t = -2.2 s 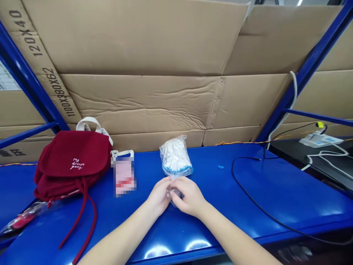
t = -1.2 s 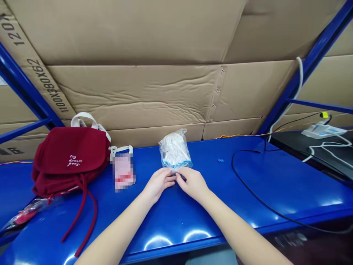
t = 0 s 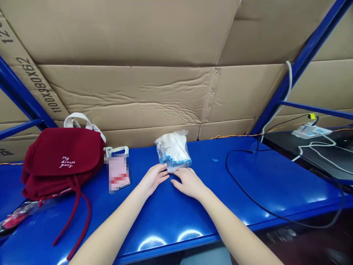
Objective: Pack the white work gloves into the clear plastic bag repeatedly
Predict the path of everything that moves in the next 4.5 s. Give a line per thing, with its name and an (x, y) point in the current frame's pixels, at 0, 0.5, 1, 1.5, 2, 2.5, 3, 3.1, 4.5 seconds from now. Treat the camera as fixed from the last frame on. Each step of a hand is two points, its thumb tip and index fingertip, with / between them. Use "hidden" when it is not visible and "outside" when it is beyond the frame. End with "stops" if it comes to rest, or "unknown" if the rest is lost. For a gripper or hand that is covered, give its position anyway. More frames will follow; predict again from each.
clear plastic bag: (174, 152) (172, 151) (169, 152) (164, 154) stops
bundle of white work gloves with blue cuffs: (174, 150) (174, 150) (168, 152) (164, 152) stops
left hand: (166, 163)/(167, 162) (169, 170)/(165, 154) (167, 171)/(163, 155) (163, 173)/(153, 155) (165, 180)/(153, 161) stops
right hand: (173, 180)/(170, 175) (169, 182)/(167, 174) (176, 159)/(178, 150) (172, 164)/(181, 148) unknown

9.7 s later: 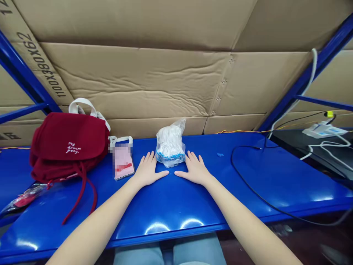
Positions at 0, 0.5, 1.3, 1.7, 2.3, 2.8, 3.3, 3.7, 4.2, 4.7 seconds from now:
clear plastic bag: (170, 144) (170, 144) (172, 145) (170, 150) (171, 153) (168, 161) (170, 157) (174, 157) (183, 160) (179, 159)
bundle of white work gloves with blue cuffs: (170, 144) (170, 144) (170, 144) (170, 144) (170, 144) (170, 144) (170, 144) (170, 144) (173, 147) (176, 150)
left hand: (169, 171)/(159, 153) (165, 168)/(157, 166) (165, 163)/(164, 169) (168, 173)/(166, 178) (165, 164)/(167, 169) (162, 159)/(155, 167) (152, 158)/(154, 159) (163, 166)/(166, 169) (182, 192)/(189, 190) (162, 162)/(160, 152)
right hand: (175, 173)/(184, 154) (179, 167)/(184, 168) (172, 171)/(173, 168) (166, 166)/(172, 176) (176, 161)/(185, 171) (169, 174)/(175, 167) (185, 161)/(186, 155) (183, 171)/(181, 173) (172, 161)/(188, 142) unknown

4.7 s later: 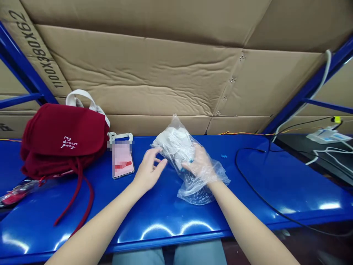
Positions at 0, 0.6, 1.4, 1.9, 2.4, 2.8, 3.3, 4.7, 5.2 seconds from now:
clear plastic bag: (182, 159) (177, 158) (155, 148) (146, 146) (143, 143) stops
bundle of white work gloves with blue cuffs: (179, 149) (183, 155) (195, 149) (176, 146) (175, 150) (174, 152) stops
thin rubber band: hidden hidden hidden hidden hidden hidden hidden (176, 173) (178, 181)
left hand: (165, 161)/(163, 151) (145, 144)/(144, 143) (141, 153)/(146, 155) (155, 158)/(154, 149) (166, 158)/(164, 154) (165, 160)/(164, 156) (168, 161)/(166, 156) (170, 174)/(162, 177) (168, 193)/(169, 184)

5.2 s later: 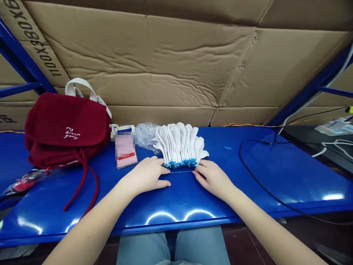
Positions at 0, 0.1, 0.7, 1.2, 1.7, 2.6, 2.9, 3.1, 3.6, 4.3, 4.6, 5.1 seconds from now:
bundle of white work gloves with blue cuffs: (180, 144) (180, 144) (172, 131) (170, 134) (168, 137) (176, 139) (175, 139) (175, 139) (174, 140) (175, 139) stops
thin rubber band: (181, 172) (182, 172) hidden hidden (192, 162) (187, 164) stops
left hand: (172, 183)/(172, 174) (174, 184)/(174, 174) (166, 138)/(155, 136) (166, 138)/(157, 135) (160, 138)/(156, 137) (182, 165)/(170, 135) (178, 159)/(165, 134) (175, 157)/(167, 135) (180, 160)/(166, 135) (179, 158)/(165, 136) (176, 155)/(165, 136) (176, 157)/(167, 136)
right hand: (195, 171)/(197, 176) (195, 171)/(197, 175) (169, 159)/(169, 162) (170, 159)/(171, 166) (197, 158)/(194, 157) (182, 161)/(180, 145) (182, 157)/(178, 144) (182, 149)/(181, 143) unknown

